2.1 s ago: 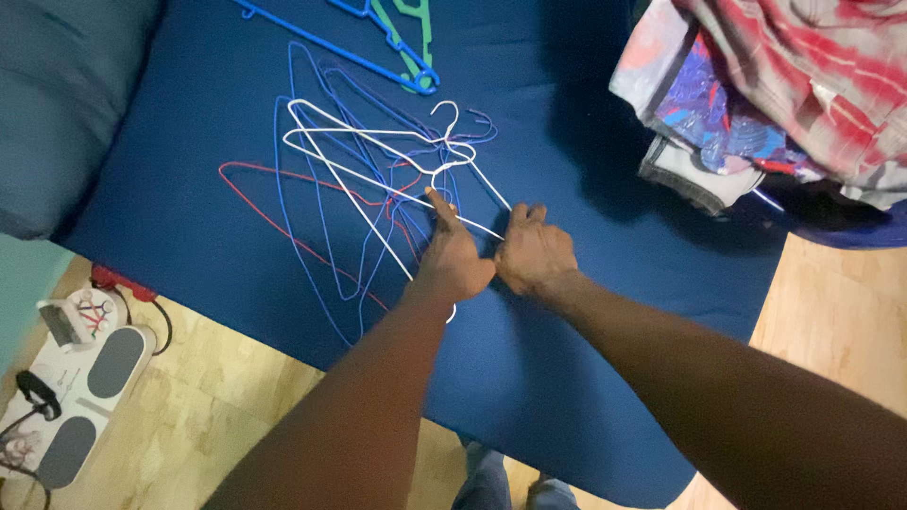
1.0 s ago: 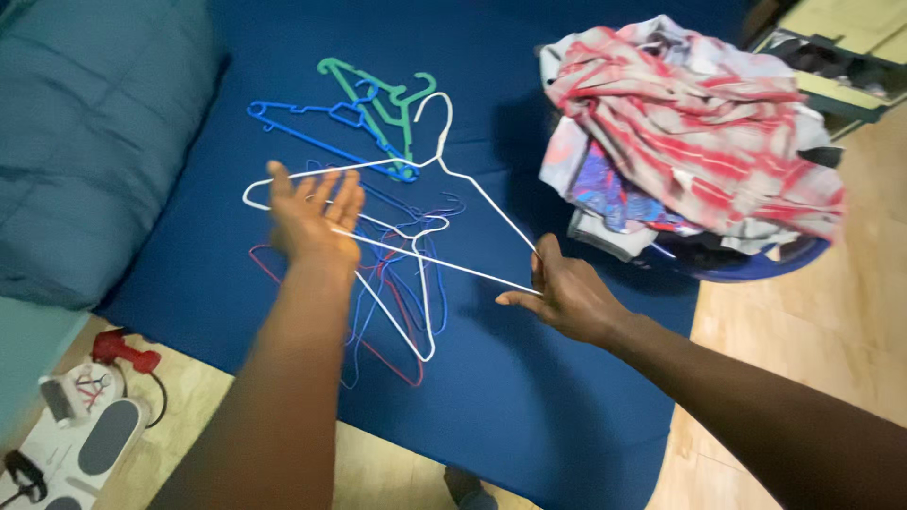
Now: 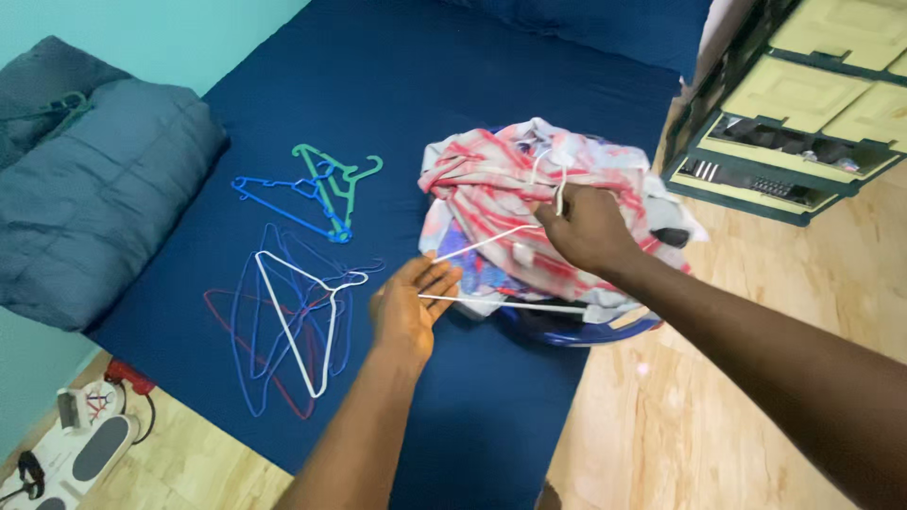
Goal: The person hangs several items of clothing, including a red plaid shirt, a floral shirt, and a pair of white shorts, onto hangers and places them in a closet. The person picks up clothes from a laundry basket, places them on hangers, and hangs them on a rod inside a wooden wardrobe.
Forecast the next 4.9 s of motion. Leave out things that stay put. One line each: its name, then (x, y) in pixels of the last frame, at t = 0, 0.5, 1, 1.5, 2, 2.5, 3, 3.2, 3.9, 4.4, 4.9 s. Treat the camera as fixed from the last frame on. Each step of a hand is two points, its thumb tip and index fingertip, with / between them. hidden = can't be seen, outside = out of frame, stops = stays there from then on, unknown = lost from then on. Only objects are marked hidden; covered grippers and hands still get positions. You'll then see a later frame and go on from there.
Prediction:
white wire hanger: (536, 262) (583, 296) (558, 302) (571, 362) (597, 342) (612, 347) (557, 314) (513, 343) (514, 394) (617, 130) outside
red plaid shirt: (531, 205) (590, 223) (580, 211) (576, 246) (649, 366) outside outside hidden hidden hidden hidden
left hand: (424, 260)/(432, 259) (500, 261)/(500, 267) (496, 267)/(495, 279) (498, 261)/(499, 261) (567, 300)/(583, 315) (525, 238)/(512, 224) (451, 214)/(396, 169) (447, 259)/(451, 223) unknown
right hand: (535, 205)/(559, 221) (570, 252)/(592, 247) (535, 271)/(550, 270) (559, 299)/(559, 312) (571, 272)/(564, 266) (593, 218)/(619, 255) (542, 133)/(568, 178) (474, 150)/(481, 177) (476, 267)/(489, 261) outside unknown

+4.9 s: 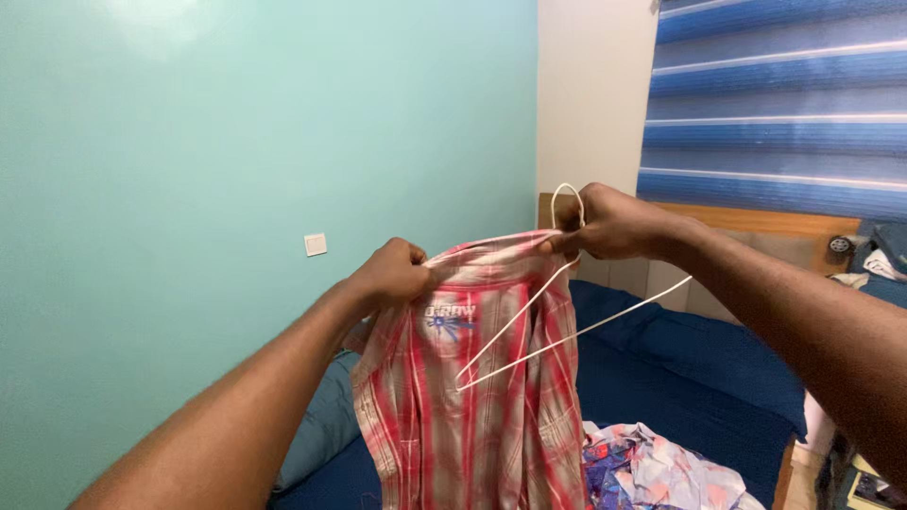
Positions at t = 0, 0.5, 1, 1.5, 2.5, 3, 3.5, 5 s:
white wire hanger: (570, 303) (618, 280) (627, 293) (593, 333) (523, 330) (472, 298) (445, 312) (500, 317)
red plaid shirt: (475, 382) (510, 369) (507, 390) (452, 411) (462, 397) (449, 389) (466, 405) (506, 401)
left hand: (434, 286)/(423, 286) (437, 287)/(419, 288) (462, 257)/(458, 272) (451, 269)/(452, 285) (525, 251)/(490, 277) (472, 239)/(434, 268) (456, 266)/(407, 284) (456, 276)/(458, 279)
right hand: (542, 247)/(567, 256) (599, 218)/(611, 229) (598, 257)/(600, 261) (562, 289)/(566, 294) (547, 284)/(533, 311) (550, 356)/(546, 362) (543, 276)/(541, 285) (531, 227)/(528, 241)

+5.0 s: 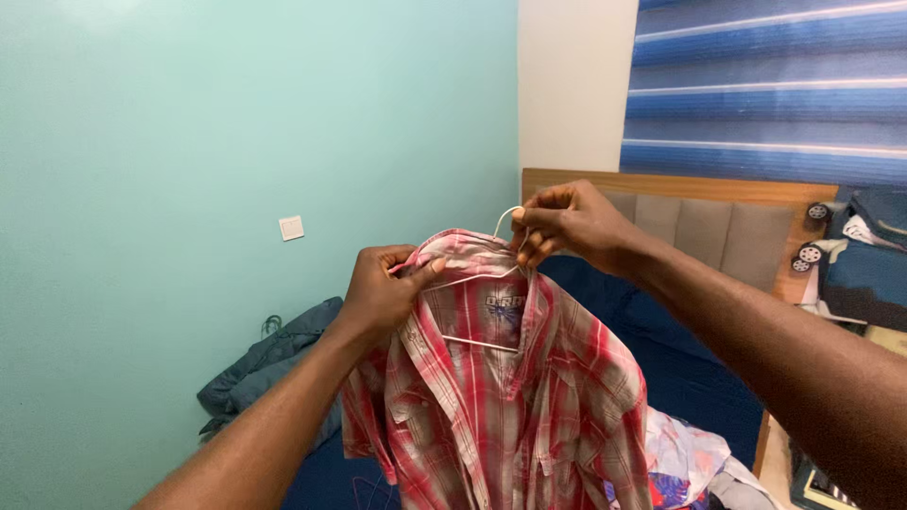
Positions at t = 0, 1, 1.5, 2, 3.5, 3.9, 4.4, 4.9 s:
white wire hanger: (489, 305) (506, 306) (508, 267) (473, 243) (183, 290) outside outside hidden
red plaid shirt: (496, 390) (526, 398) (524, 378) (488, 370) (241, 437) outside outside hidden
left hand: (444, 264)/(446, 267) (468, 360)/(437, 351) (480, 253)/(457, 258) (443, 211)/(413, 242) (74, 294)/(19, 354) outside unknown
right hand: (520, 212)/(516, 227) (484, 211)/(515, 228) (506, 165)/(522, 186) (527, 210)/(540, 230) (287, 260)/(319, 278) (207, 285)/(242, 303) outside unknown

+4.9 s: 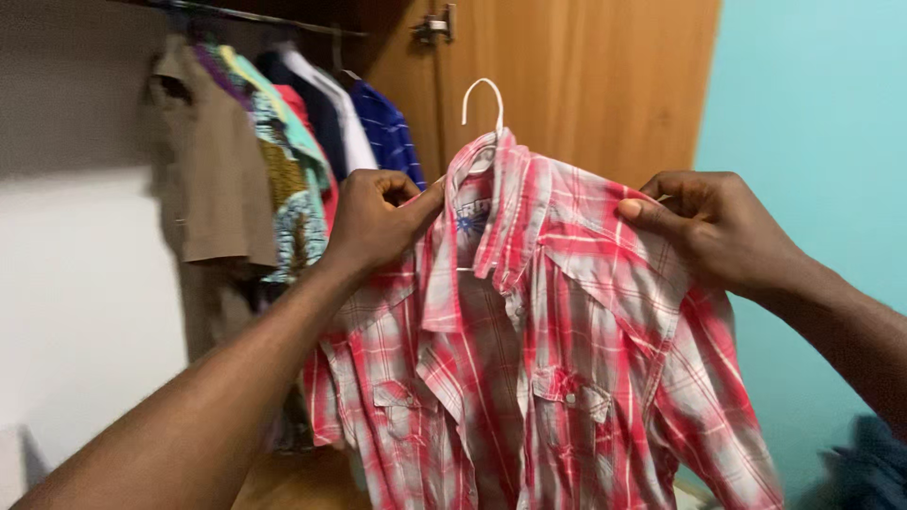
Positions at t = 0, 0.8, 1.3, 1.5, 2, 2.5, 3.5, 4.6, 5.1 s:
white wire hanger: (489, 213) (214, 147) (140, 76) (127, 72) (117, 74) (114, 88) (89, 84) hidden hidden
red plaid shirt: (524, 347) (283, 294) (198, 243) (193, 234) (198, 221) (196, 236) (148, 237) hidden hidden
left hand: (444, 189)/(419, 213) (158, 166)/(139, 151) (103, 140)/(75, 101) (96, 133)/(66, 88) (77, 110)/(47, 72) (103, 112)/(81, 66) (266, 107)/(263, 74) (713, 168)/(728, 144) outside
right hand: (620, 208)/(627, 231) (310, 141)/(328, 156) (217, 68)/(239, 76) (198, 59)/(211, 64) (171, 68)/(188, 65) (169, 91)/(185, 80) (309, 118)/(313, 111) (765, 181)/(771, 158) outside

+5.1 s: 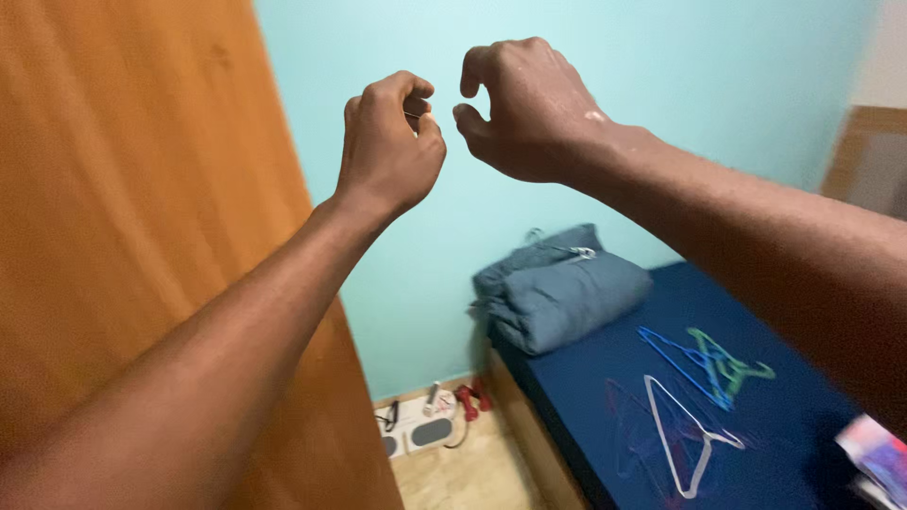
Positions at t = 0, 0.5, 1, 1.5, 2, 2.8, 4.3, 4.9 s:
white wire hanger: (682, 436) (682, 436) (682, 436) (682, 436) (682, 436) (753, 432) (833, 441) outside
left hand: (423, 114)/(427, 94) (621, 203)/(627, 185) (689, 285)/(695, 273) (711, 396)/(716, 392) (718, 482)/(717, 490) outside (783, 423)/(782, 451) (774, 430)/(773, 453)
right hand: (467, 113)/(478, 91) (656, 188)/(671, 168) (728, 296)/(743, 278) (756, 422)/(765, 411) outside outside (867, 463)/(865, 487) outside

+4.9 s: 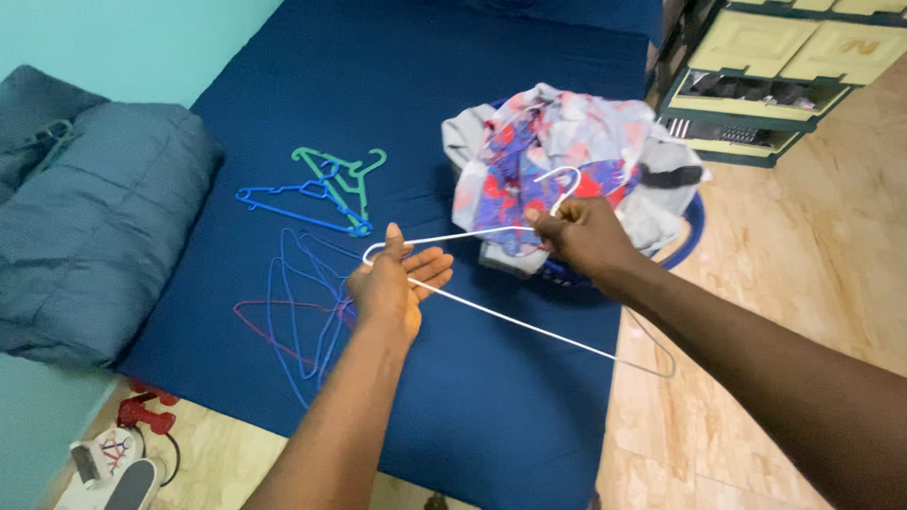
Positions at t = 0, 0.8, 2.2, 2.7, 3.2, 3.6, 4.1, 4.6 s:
white wire hanger: (531, 276) (674, 246) (566, 249) (565, 209) (643, 127) outside outside outside
purple and red floral shirt: (556, 163) (556, 163) (515, 177) (511, 161) (536, 155) (590, 103) (507, 153) (379, 14)
left hand: (391, 227)/(405, 246) (503, 214)/(513, 231) (503, 233)/(481, 238) (512, 177)/(514, 176) (492, 141)/(478, 132) outside/(463, 1) outside unknown
right hand: (526, 210)/(544, 243) (649, 144)/(650, 183) (521, 202)/(532, 207) (530, 197)/(528, 173) (592, 111)/(574, 84) outside outside unknown

